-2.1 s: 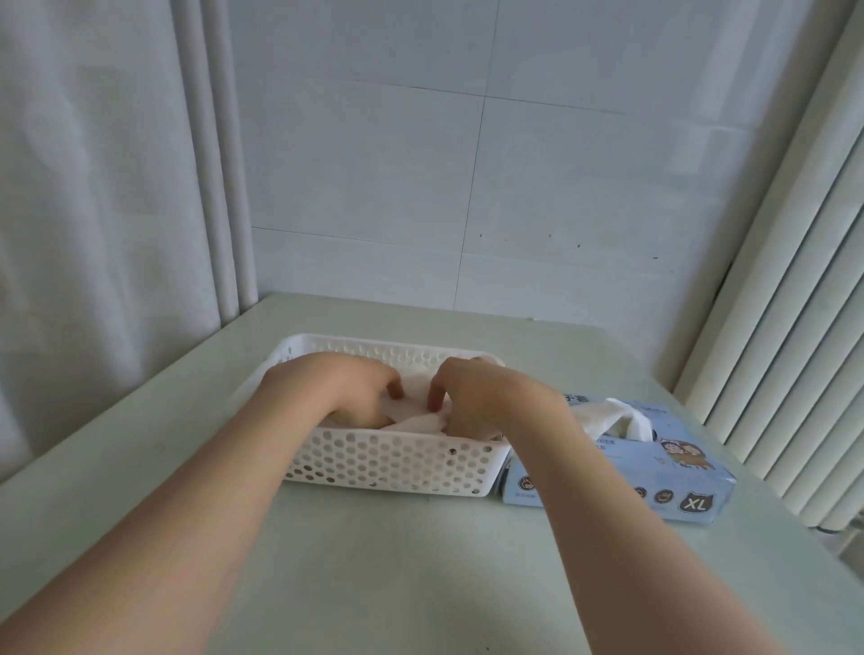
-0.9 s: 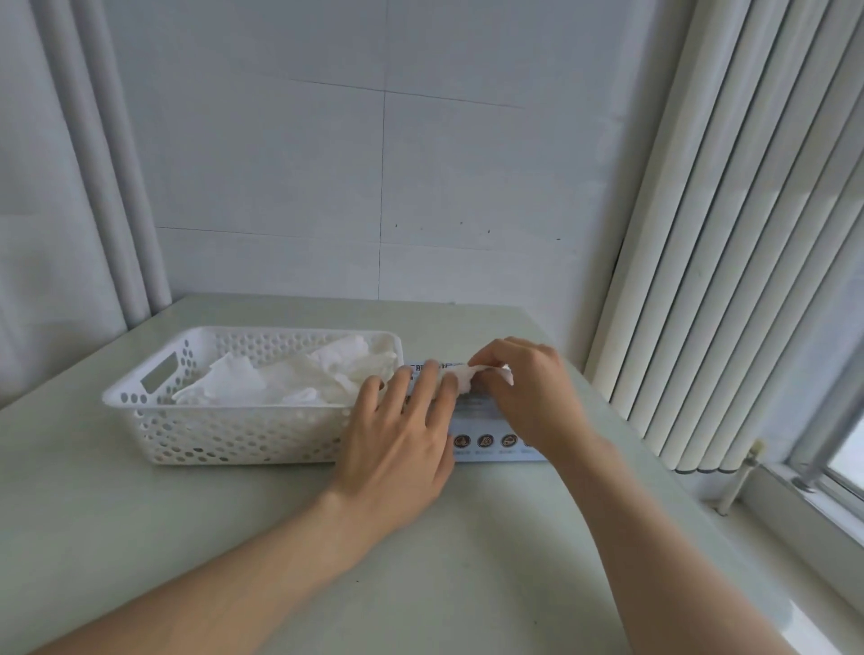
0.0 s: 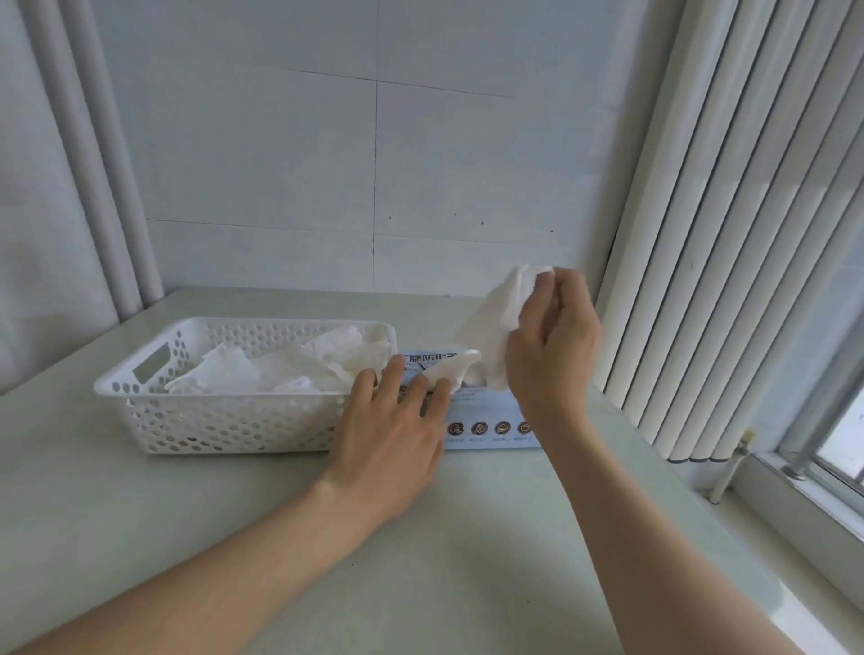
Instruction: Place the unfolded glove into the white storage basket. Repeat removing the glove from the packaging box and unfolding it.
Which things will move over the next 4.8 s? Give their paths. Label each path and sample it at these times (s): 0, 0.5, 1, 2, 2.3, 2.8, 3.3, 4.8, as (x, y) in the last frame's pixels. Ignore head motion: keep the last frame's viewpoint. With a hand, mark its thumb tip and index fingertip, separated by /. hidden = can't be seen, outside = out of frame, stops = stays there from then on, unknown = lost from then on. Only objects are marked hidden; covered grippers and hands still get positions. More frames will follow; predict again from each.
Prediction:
white disposable glove: (497, 324) (454, 361) (403, 377) (384, 394) (377, 370) (323, 336) (281, 360) (298, 366)
left hand: (432, 424)/(426, 381) (408, 341)/(388, 311) (382, 325)/(387, 341) (352, 315)/(331, 339) (331, 287)/(307, 321) (269, 278)/(257, 291) (215, 334)/(205, 315) (292, 396)/(303, 354)
right hand: (553, 279)/(534, 305) (472, 302)/(462, 316) (414, 324)/(408, 341) (439, 356)/(419, 369) (431, 334)/(419, 342) (365, 279)/(365, 284) (294, 321)/(299, 294) (327, 396)/(307, 347)

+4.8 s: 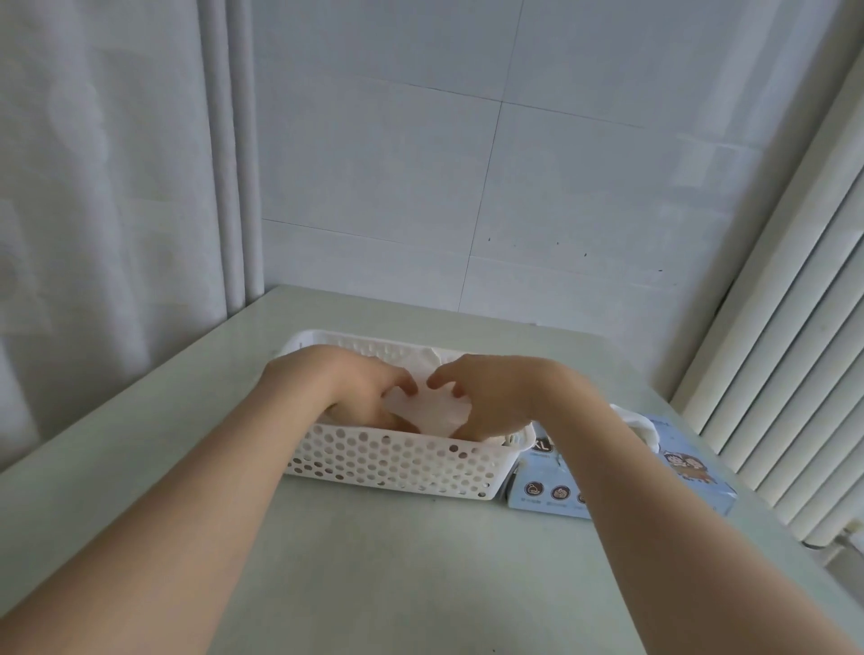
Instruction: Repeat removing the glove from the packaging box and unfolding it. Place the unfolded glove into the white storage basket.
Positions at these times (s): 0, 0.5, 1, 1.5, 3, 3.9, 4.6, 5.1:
white disposable glove: (637, 425) (637, 425) (637, 425) (647, 444) (699, 490) (571, 443) (416, 395) (431, 399)
left hand: (415, 433)/(418, 385) (412, 439)/(413, 390) (562, 411)/(547, 397) (571, 473)/(538, 437) (573, 347)/(539, 390) (520, 327)/(473, 360) (344, 340)/(352, 353) (417, 402)/(401, 376)
right hand: (450, 439)/(425, 378) (458, 436)/(427, 388) (605, 396)/(555, 369) (605, 410)/(607, 412) (628, 419)/(671, 460) (575, 417)/(556, 422) (426, 366)/(452, 337) (433, 431)/(452, 392)

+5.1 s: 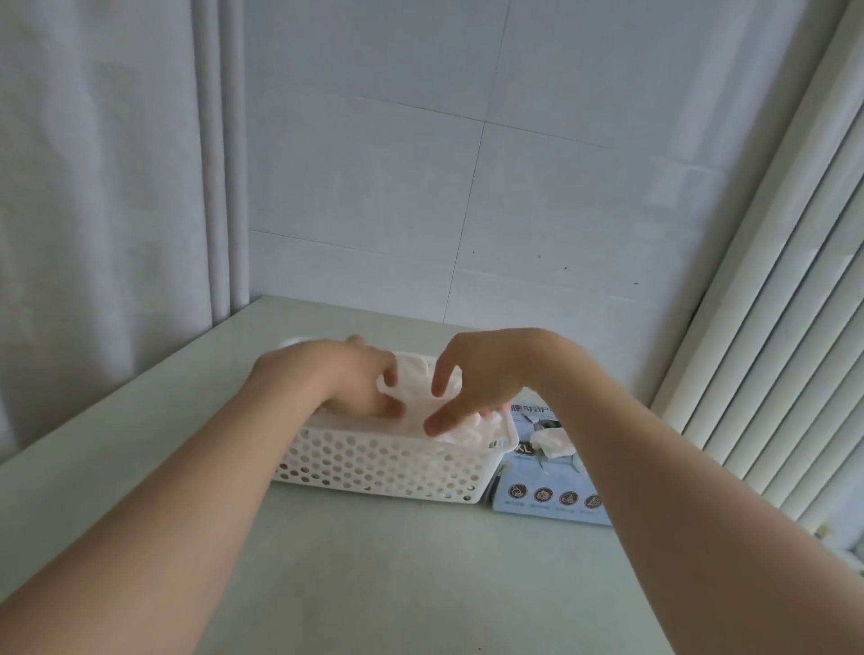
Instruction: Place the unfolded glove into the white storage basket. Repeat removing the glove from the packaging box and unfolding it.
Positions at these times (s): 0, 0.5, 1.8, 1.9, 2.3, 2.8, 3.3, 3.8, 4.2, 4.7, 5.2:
white disposable glove: (553, 442) (553, 442) (589, 426) (595, 413) (639, 403) (597, 419) (562, 434) (530, 436) (525, 434) (481, 389) (397, 397)
left hand: (404, 407)/(388, 382) (411, 394)/(374, 397) (548, 470)/(557, 419) (548, 469)/(558, 421) (563, 468)/(542, 443) (631, 485)/(602, 381) (531, 368)/(553, 381) (523, 362)/(494, 388) (524, 333)/(472, 365) (439, 295)/(417, 332) (322, 350)/(326, 354)
right hand: (420, 434)/(438, 397) (446, 437)/(430, 419) (622, 390)/(594, 393) (641, 378)/(611, 378) (718, 361)/(685, 375) (625, 371)/(613, 401) (605, 403)/(576, 411) (578, 388)/(559, 404) (571, 422)/(556, 424) (553, 350)/(550, 354) (424, 363)/(437, 333)

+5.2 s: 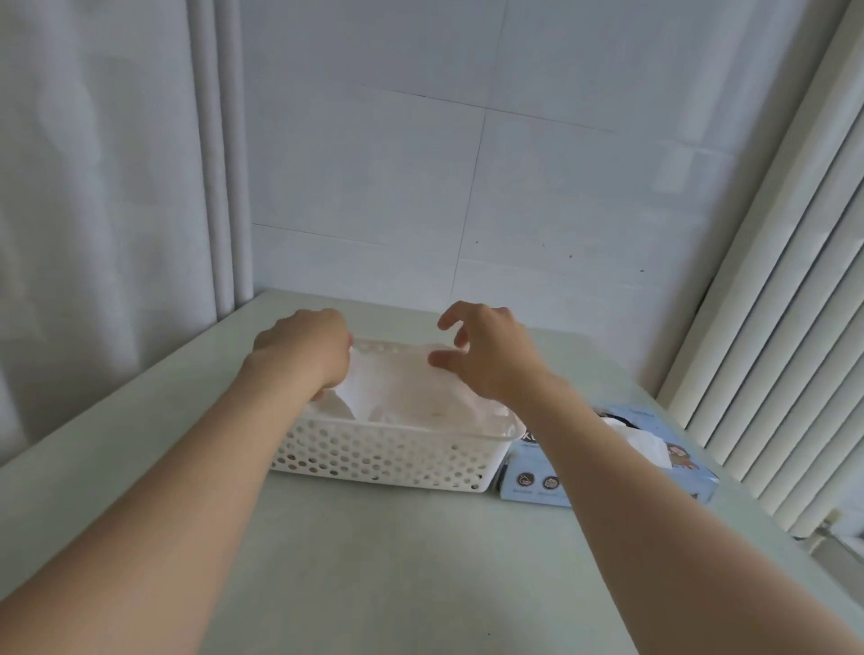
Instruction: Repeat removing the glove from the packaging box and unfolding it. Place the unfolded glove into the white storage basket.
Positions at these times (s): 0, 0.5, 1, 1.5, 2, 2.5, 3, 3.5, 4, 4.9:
white disposable glove: (402, 388) (409, 394) (425, 392) (436, 405) stops
white disposable glove: (640, 442) (640, 442) (640, 442) (640, 442) (578, 426) (571, 405) (608, 387) (587, 422) (564, 409) (563, 429)
left hand: (327, 341)/(331, 346) (386, 416)/(379, 381) (363, 362)/(389, 349) (531, 421)/(523, 416) (499, 426)/(513, 419) (553, 451)/(524, 439) (549, 462)/(525, 441) (583, 413)/(551, 430) (502, 363)/(496, 379) (536, 373)/(515, 403)
right hand: (429, 354)/(441, 323) (438, 432)/(449, 395) (434, 430)/(444, 392) (573, 407)/(556, 382) (587, 443)/(582, 416) (621, 390)/(610, 400) (696, 370)/(670, 382) (623, 379)/(607, 412) (634, 406)/(614, 386) (598, 395)/(583, 377)

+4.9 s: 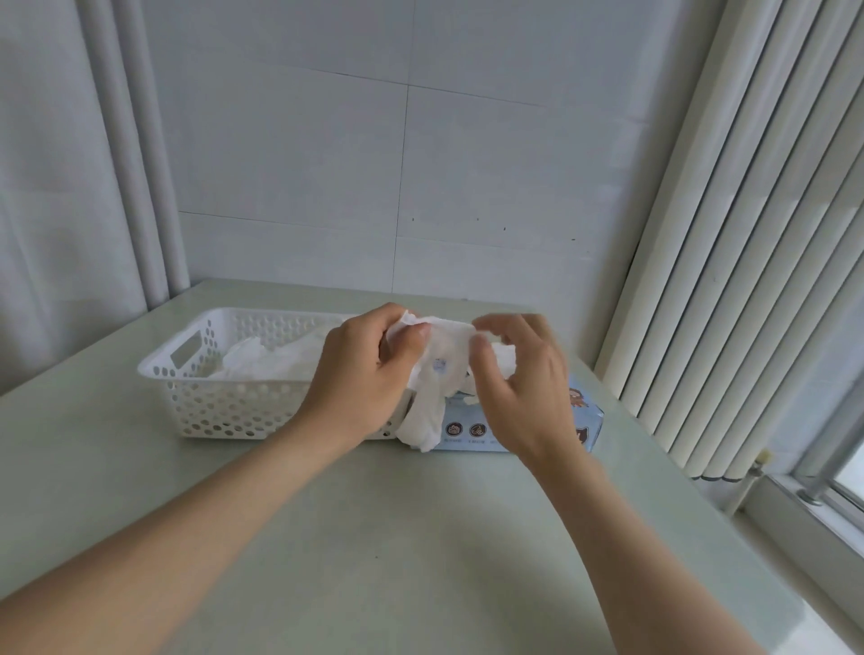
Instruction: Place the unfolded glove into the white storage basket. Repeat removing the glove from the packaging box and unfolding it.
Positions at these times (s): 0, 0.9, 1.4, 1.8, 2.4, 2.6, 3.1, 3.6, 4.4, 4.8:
white disposable glove: (439, 371) (346, 336) (278, 337) (270, 344) (297, 349) stops
left hand: (419, 324)/(403, 354) (308, 264)/(306, 299) (226, 294)/(229, 304) (256, 336)/(300, 341) (300, 308)/(303, 333) (350, 325)/(357, 334) (428, 394)/(436, 373) (438, 404)/(432, 399) (444, 385)/(453, 339) (436, 332)/(446, 349)
right hand: (476, 340)/(471, 328) (423, 311)/(419, 329) (345, 310)/(366, 289) (337, 356)/(335, 338) (391, 348)/(355, 343) (404, 315)/(385, 309) (482, 380)/(478, 338) (511, 328)/(494, 341) (484, 337)/(492, 347) (496, 325)/(493, 342)

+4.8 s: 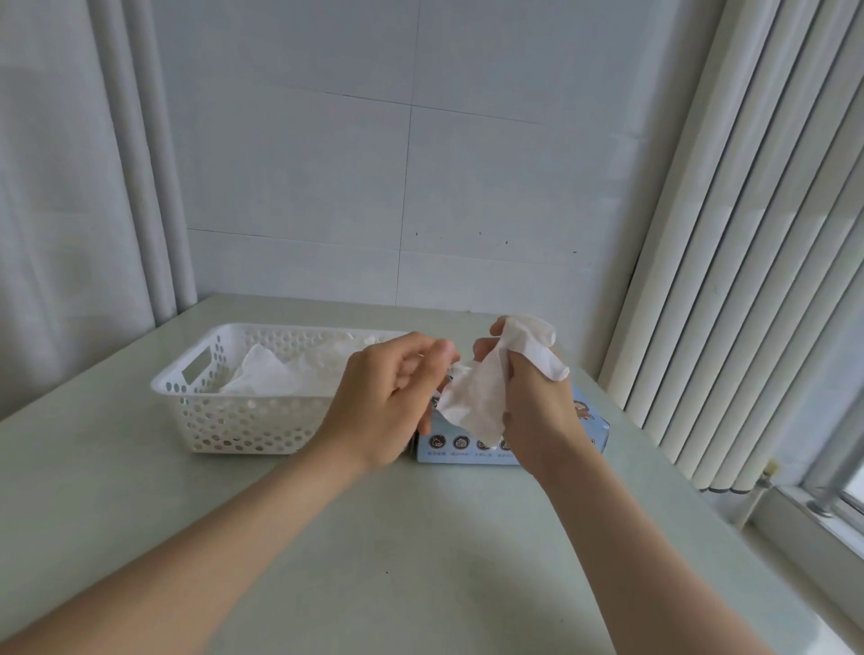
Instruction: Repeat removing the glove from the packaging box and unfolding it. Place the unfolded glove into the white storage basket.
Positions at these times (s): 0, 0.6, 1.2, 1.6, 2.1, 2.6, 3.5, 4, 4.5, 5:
white disposable glove: (493, 382) (483, 399) (443, 418) (438, 430) (419, 392) (385, 362) (326, 368) (342, 374) (337, 375) (366, 364)
left hand: (443, 347)/(453, 364) (425, 353)/(433, 368) (396, 342)/(411, 365) (445, 339)/(442, 354) (367, 297)/(374, 314) (325, 286)/(321, 303) (246, 328)/(279, 314) (296, 368)/(332, 376) (313, 380)/(328, 386) (323, 340)/(326, 369)
right hand: (502, 339)/(499, 356) (542, 331)/(508, 364) (463, 339)/(452, 358) (458, 326)/(454, 343) (444, 354)/(448, 390) (458, 330)/(445, 339) (337, 344)/(339, 334) (363, 377)/(357, 370) (369, 391)/(344, 370) (409, 339)/(386, 334)

